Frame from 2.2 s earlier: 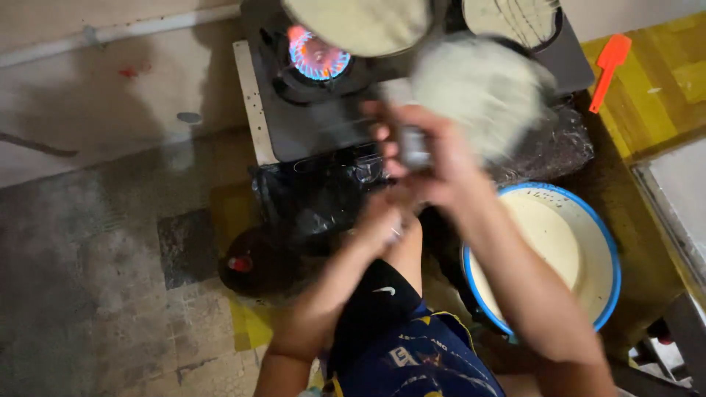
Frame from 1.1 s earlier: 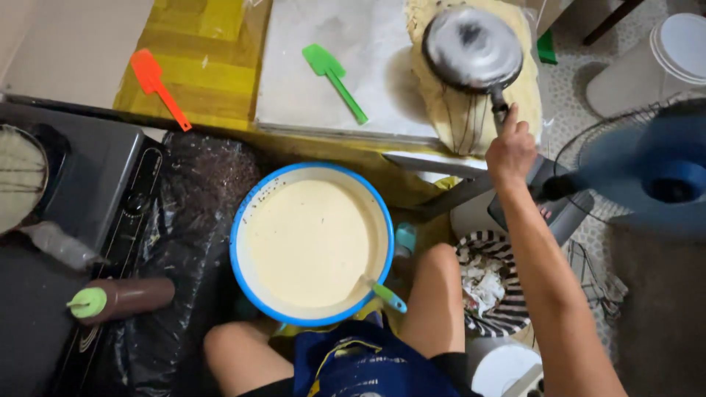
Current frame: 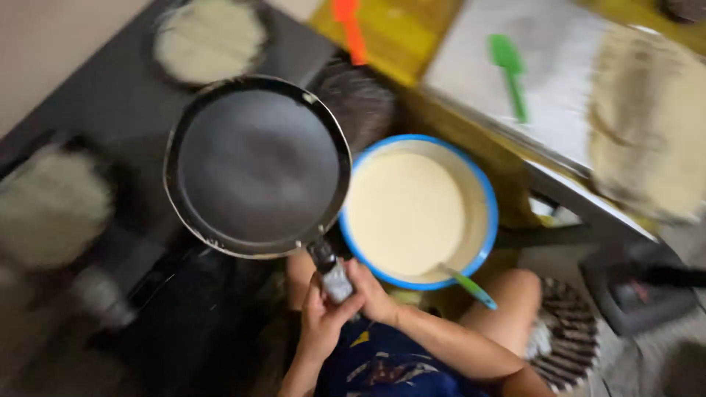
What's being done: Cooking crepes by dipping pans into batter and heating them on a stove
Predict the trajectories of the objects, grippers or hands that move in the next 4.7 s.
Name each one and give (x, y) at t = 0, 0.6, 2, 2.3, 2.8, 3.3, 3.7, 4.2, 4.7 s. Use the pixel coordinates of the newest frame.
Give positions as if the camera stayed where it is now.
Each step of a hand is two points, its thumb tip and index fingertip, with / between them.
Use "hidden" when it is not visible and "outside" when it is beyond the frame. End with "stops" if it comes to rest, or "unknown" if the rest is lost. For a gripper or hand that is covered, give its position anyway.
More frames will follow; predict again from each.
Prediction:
black crepe pan with foil-wrapped handle: (258, 168) (199, 240) (182, 233) (279, 214) (423, 226) (394, 229) (385, 231) (389, 208) (367, 191)
chocolate squeeze bottle with green cap: (275, 174) (282, 168) (293, 170) (287, 173) (279, 178) stops
ladle with green handle: (468, 285) (468, 285) (468, 285) (468, 285) (468, 285) (468, 285) (467, 244) (471, 251) (449, 207)
left hand: (361, 297)/(344, 266) (257, 334)/(258, 347) (253, 341)/(251, 359) (302, 330)/(298, 344) (387, 321)/(373, 329) (369, 306)/(346, 316) (353, 296)/(331, 302) (358, 263)/(340, 276) (349, 245)/(348, 261)
right hand: (353, 261)/(335, 287) (276, 196)/(290, 160) (283, 191)/(303, 156) (356, 191)/(355, 178) (593, 342)/(609, 327) (497, 289)/(509, 287) (496, 262)/(494, 254) (528, 289)/(525, 263) (500, 261)/(497, 232)

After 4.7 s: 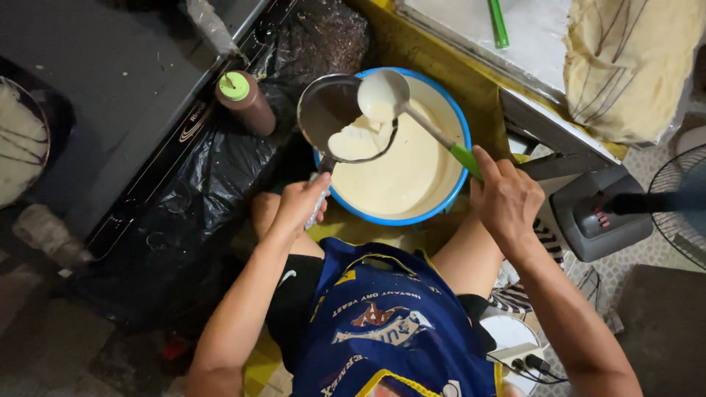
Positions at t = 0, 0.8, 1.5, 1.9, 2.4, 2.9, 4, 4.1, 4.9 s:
black crepe pan with foil-wrapped handle: (344, 119) (411, 152) (428, 155) (405, 144) (405, 155) (406, 131) outside outside outside
black crepe pan with foil-wrapped handle: (210, 24) (210, 24) (210, 24) (210, 24) (210, 24) (210, 24) outside outside (643, 24)
ladle with green handle: (428, 125) (443, 152) (477, 144) (450, 185) (429, 206) hidden (449, 218) stops
left hand: (328, 176)/(328, 194) (381, 189)/(374, 210) (381, 219)/(373, 231) (341, 204)/(326, 198) (339, 207)/(336, 196) (341, 194)/(336, 202) (176, 22)/(196, 42) (179, 25)/(198, 42) unknown
right hand: (478, 179)/(476, 148) (484, 207)/(486, 183) (508, 209)/(518, 185) (480, 217)/(483, 205) (448, 225)/(446, 215) (338, 142)/(344, 139) outside (559, 65)/(526, 47) (620, 130)/(651, 97)

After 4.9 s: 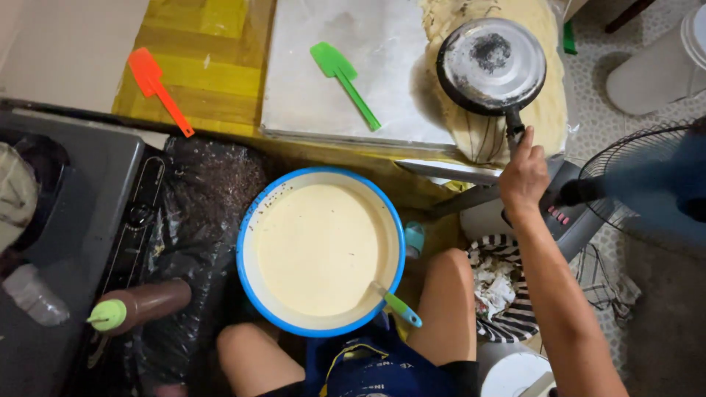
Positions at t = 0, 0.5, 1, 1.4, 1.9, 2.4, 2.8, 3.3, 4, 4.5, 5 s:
black crepe pan with foil-wrapped handle: (491, 66) (495, 71) (287, 135) outside (245, 350) (317, 320) (149, 373) (168, 387) (275, 316) (260, 309) (265, 291)
chocolate squeeze bottle with green cap: (141, 305) (141, 305) (141, 305) (141, 305) (298, 315) (365, 312) (258, 300) (129, 325) stops
ladle with green handle: (395, 302) (395, 302) (395, 302) (395, 302) (395, 302) (395, 302) (395, 302) (395, 292) (394, 276) (326, 302) (309, 304)
right hand: (523, 159)/(532, 126) (537, 157)/(548, 120) (383, 235)/(382, 248) (183, 331)/(195, 265) (308, 336)/(302, 278) (373, 328)/(384, 295) (258, 314)/(264, 254) (301, 305)/(289, 269) (462, 271)/(459, 259) (414, 308)/(392, 286) (404, 314)/(381, 297)

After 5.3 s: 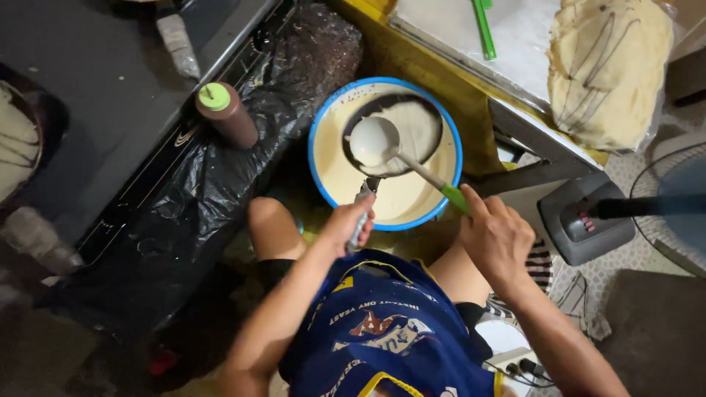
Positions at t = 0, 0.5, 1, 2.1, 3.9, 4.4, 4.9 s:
black crepe pan with foil-wrapped handle: (15, 141) (15, 141) (15, 141) (15, 141) (599, 61) (515, 27) (136, 204)
black crepe pan with foil-wrapped handle: (394, 135) (418, 167) (413, 163) (349, 143) hidden hidden outside
ladle with green handle: (417, 168) (456, 161) (471, 160) (441, 221) stops
left hand: (371, 196)/(372, 216) (373, 229)/(360, 240) (363, 230)/(354, 242) (340, 217)/(327, 226) unknown
right hand: (470, 217)/(468, 188) (488, 217)/(493, 194) (503, 218)/(511, 196) (363, 229)/(364, 207) (590, 144)/(615, 120) (504, 131)/(491, 141) (250, 161)/(281, 107)

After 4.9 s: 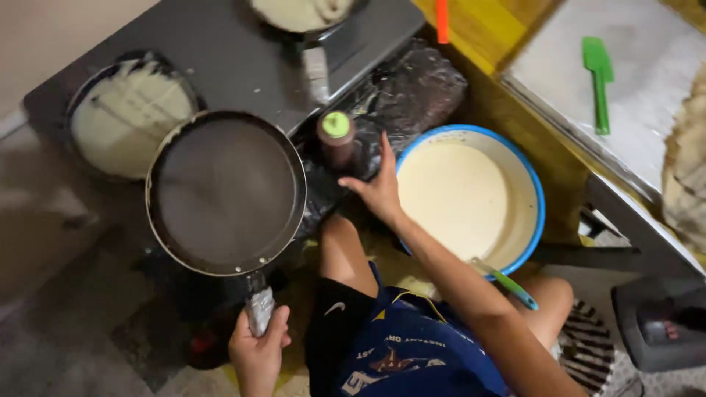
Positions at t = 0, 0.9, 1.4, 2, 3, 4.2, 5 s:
black crepe pan with foil-wrapped handle: (226, 193) (466, 237) (355, 184) (334, 198) (441, 188) (475, 208) (510, 214)
chocolate squeeze bottle with green cap: (336, 139) (504, 290) (475, 201) (320, 147) stops
ladle with green handle: (503, 281) (503, 281) (503, 281) hidden (515, 233) (514, 216) (541, 213)
left hand: (284, 309)/(275, 307) (420, 301)/(409, 312) (347, 292)/(347, 293) (344, 317)/(342, 313) (405, 235)/(395, 248) (442, 233)/(434, 251) (447, 269)/(439, 278)
right hand: (343, 182)/(382, 139) (506, 299)/(515, 267) (449, 203)/(475, 168) (445, 250)/(455, 227) (571, 289)/(576, 266) (550, 274)/(558, 252) (566, 278)/(583, 261)

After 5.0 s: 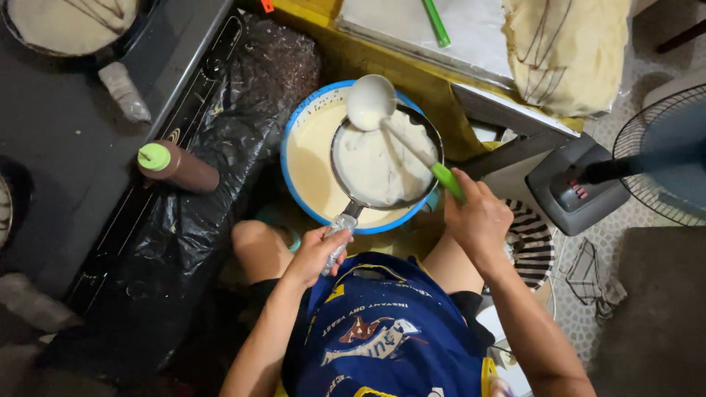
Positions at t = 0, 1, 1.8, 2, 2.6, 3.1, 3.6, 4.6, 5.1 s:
black crepe pan with foil-wrapped handle: (75, 22) (75, 22) (75, 22) (75, 22) outside (457, 51) (568, 28) (372, 140) (274, 195)
black crepe pan with foil-wrapped handle: (386, 154) (359, 159) (355, 151) (357, 149) (139, 7) (84, 6) (98, 9) stops
chocolate squeeze bottle with green cap: (179, 168) (179, 168) (179, 168) (179, 168) (179, 168) (179, 168) (179, 168) (185, 168) (334, 186)
ladle with green handle: (408, 143) (411, 191) (417, 215) (419, 221) stops
left hand: (347, 230)/(346, 240) (297, 236)/(283, 217) (300, 220)/(293, 215) (311, 224)/(301, 222) (175, 80)/(200, 103) (126, 78)/(154, 75) (310, 201)/(342, 218) unknown
right hand: (448, 193)/(455, 172) (442, 215)/(446, 204) (342, 217)/(353, 217) (190, 120)/(199, 122) outside (508, 147)/(476, 135) (570, 122)/(588, 96) (192, 208)/(197, 133) (333, 211)/(335, 163)

